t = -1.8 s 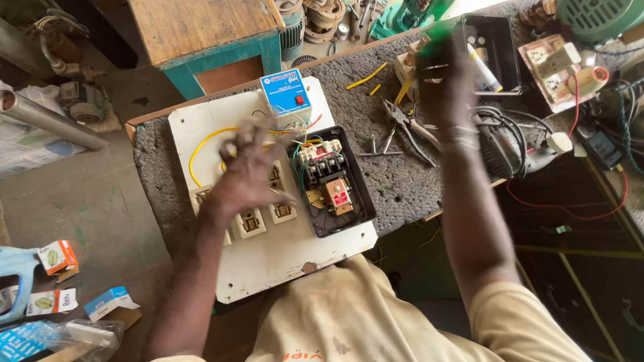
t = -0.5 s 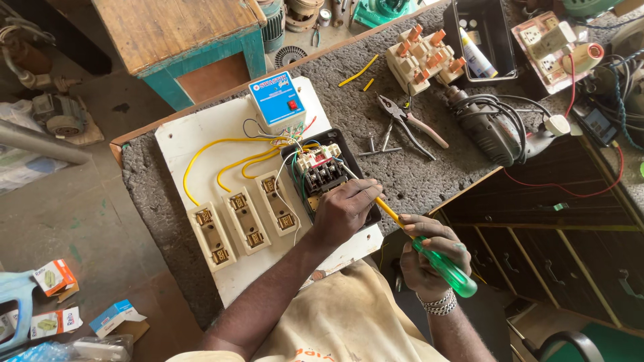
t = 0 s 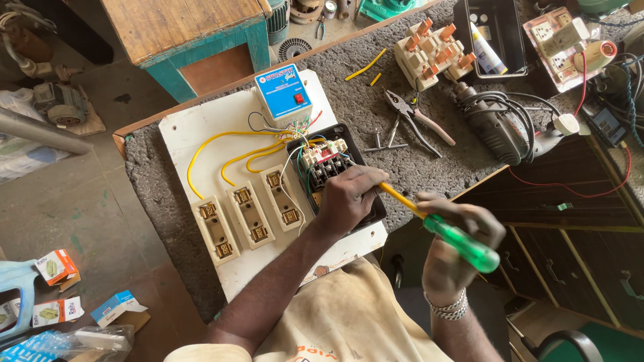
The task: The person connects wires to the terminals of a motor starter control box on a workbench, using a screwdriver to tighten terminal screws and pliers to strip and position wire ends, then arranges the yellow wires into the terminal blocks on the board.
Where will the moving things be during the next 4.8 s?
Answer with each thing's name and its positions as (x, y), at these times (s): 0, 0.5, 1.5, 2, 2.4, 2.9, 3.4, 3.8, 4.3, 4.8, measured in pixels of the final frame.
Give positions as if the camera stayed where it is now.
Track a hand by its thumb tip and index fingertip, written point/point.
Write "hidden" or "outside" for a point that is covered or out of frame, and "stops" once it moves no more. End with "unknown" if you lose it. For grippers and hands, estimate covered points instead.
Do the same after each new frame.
screwdriver with green handle and yellow shaft: (414, 208) (412, 207) (404, 199) (397, 181) (406, 182) (410, 179) (409, 173) (411, 172) (412, 170) (415, 168)
short thin white wire: hidden hidden hidden hidden hidden hidden hidden (297, 134) (306, 161) (298, 140)
left hand: (380, 186)/(385, 175) (352, 180)/(344, 133) (386, 189)/(405, 179) (389, 190)/(401, 160) (395, 190)/(388, 168) (264, 237)/(290, 233) (291, 200)/(298, 189) (297, 104)/(301, 109) (312, 137)/(314, 126) (351, 189)/(352, 172)
right hand: (448, 249)/(465, 217) (466, 270)/(462, 239) (474, 260)/(445, 248) (435, 206)/(460, 179) (419, 200)/(467, 173) (424, 198)/(476, 188) (427, 179)/(484, 177) (427, 181)/(483, 181) (428, 181)/(472, 174) (430, 181)/(493, 182)

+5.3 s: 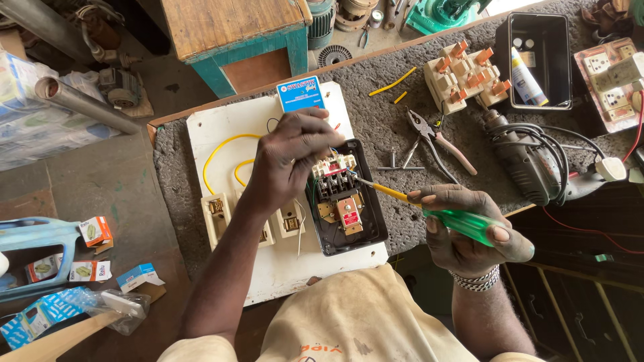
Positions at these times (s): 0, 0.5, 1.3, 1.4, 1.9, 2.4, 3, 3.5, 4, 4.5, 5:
screwdriver with green handle and yellow shaft: (413, 199) (416, 201) (415, 202) (414, 203) (415, 206) (413, 211) (416, 209) (424, 216) (478, 294) (453, 265) (432, 237)
short thin white wire: (330, 149) (303, 151) (305, 153) (304, 153) (303, 153) (303, 152) (300, 155) (304, 155) (306, 155) stops
left hand: (333, 149)/(341, 140) (330, 163)/(344, 164) (342, 166)/(342, 170) (342, 167)/(341, 172) (339, 166)/(344, 171) (337, 167)/(346, 169) (345, 169)/(353, 166) (343, 175)/(355, 169) (348, 178)/(352, 170) (349, 179)/(355, 173) (348, 176)/(348, 179)
right hand: (430, 213)/(489, 227) (434, 214)/(485, 226) (432, 212)/(490, 230) (430, 215)/(490, 234) (429, 228)/(492, 241) (424, 244)/(479, 249) (424, 240)/(493, 252) (463, 255)/(486, 228) (540, 309)/(528, 298) (506, 286)/(502, 266) (447, 278)/(462, 236)

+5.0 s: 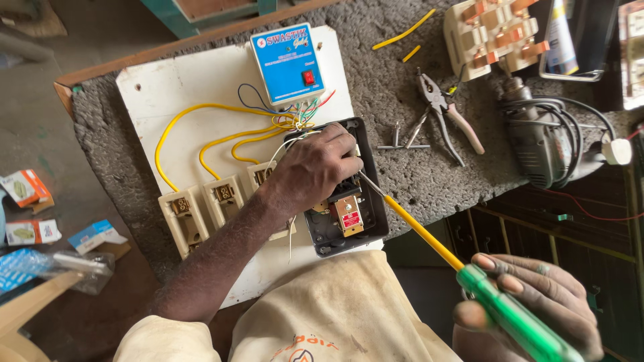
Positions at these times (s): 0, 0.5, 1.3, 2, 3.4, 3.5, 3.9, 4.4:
screwdriver with green handle and yellow shaft: (455, 262) (444, 262) (439, 283) (444, 268) (428, 273) (429, 273) (428, 274) (422, 279)
left hand: (348, 164)/(346, 168) (342, 150)/(343, 161) (340, 146)/(352, 154) (352, 153)/(360, 163) (346, 155)/(351, 166) (347, 156)/(351, 166) (348, 156)/(352, 166) (349, 163)/(352, 166)
right hand: (470, 310)/(496, 271) (459, 303)/(535, 323) (441, 295)/outside (461, 321)/(441, 263) (449, 336)/(435, 273) (448, 336)/(437, 277) (449, 337)/(439, 280) (444, 341)/(419, 292)

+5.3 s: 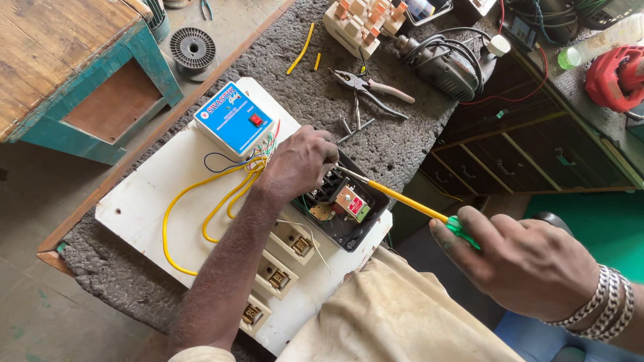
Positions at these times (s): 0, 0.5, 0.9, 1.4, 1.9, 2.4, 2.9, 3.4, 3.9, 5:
screwdriver with green handle and yellow shaft: (431, 212) (432, 199) stops
right hand: (479, 253)/(437, 222) (481, 235)/(452, 202) (468, 236)/(440, 207) (484, 244)/(444, 210) (482, 242)/(443, 211) (483, 244)/(443, 211) (489, 246)/(445, 208) (481, 241)/(442, 208) (483, 241)/(442, 207) (467, 226)/(450, 207)

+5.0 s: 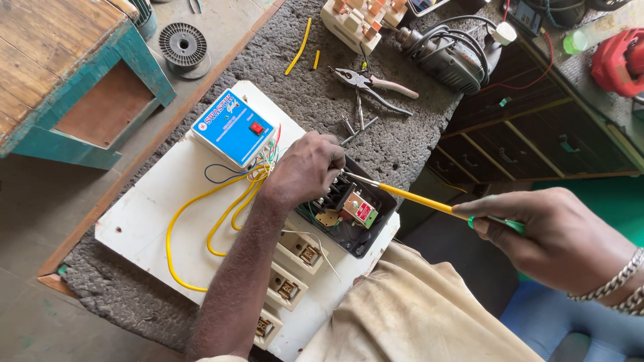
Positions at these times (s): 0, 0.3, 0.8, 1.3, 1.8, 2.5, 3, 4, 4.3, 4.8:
screwdriver with green handle and yellow shaft: (443, 208) (456, 203) (450, 198) (455, 191) (436, 123) (368, 70) (382, 71) stops
long thin white wire: (315, 237) (315, 237) (315, 237) (315, 237) (315, 237) (315, 237) (315, 237) (266, 217) (262, 162) (310, 173)
left hand: (337, 171)/(336, 169) (338, 166)/(340, 168) (338, 165)/(341, 165) (340, 165)/(339, 165) (312, 151)/(320, 142) (330, 263)/(320, 246) (317, 266)/(303, 241) (255, 308)/(264, 303) (146, 187)/(105, 181) (375, 76)/(374, 63)
right hand: (481, 231)/(462, 211) (493, 209)/(481, 204) (507, 239)/(461, 207) (498, 200)/(475, 191) (464, 146)/(451, 131) (384, 108)/(379, 83) (383, 129)/(373, 115) (375, 142)/(367, 140) (374, 146)/(366, 145) (372, 132)/(361, 130)

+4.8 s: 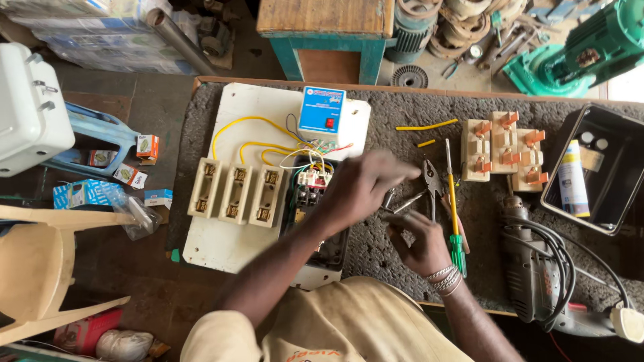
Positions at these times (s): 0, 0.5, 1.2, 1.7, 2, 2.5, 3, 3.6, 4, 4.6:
long thin white wire: (292, 167) (300, 185) (294, 189) (293, 189) (292, 190) (292, 190) (301, 192) stops
left hand: (404, 176)/(414, 170) (344, 215)/(338, 180) (349, 235)/(337, 233) (346, 221)/(341, 218) (347, 223)/(340, 220) (348, 223)/(340, 222) (360, 232)/(352, 229) (352, 228)/(347, 229) (357, 230)/(348, 230) (349, 229)/(344, 227)
right hand: (392, 230)/(386, 217) (357, 221)/(351, 202) (364, 233)/(369, 231) (364, 221)/(366, 214) (364, 222)/(364, 217) (364, 221)/(365, 215) (372, 224)/(376, 221) (374, 224)/(367, 224) (369, 222)/(366, 225) (368, 223)/(371, 220)

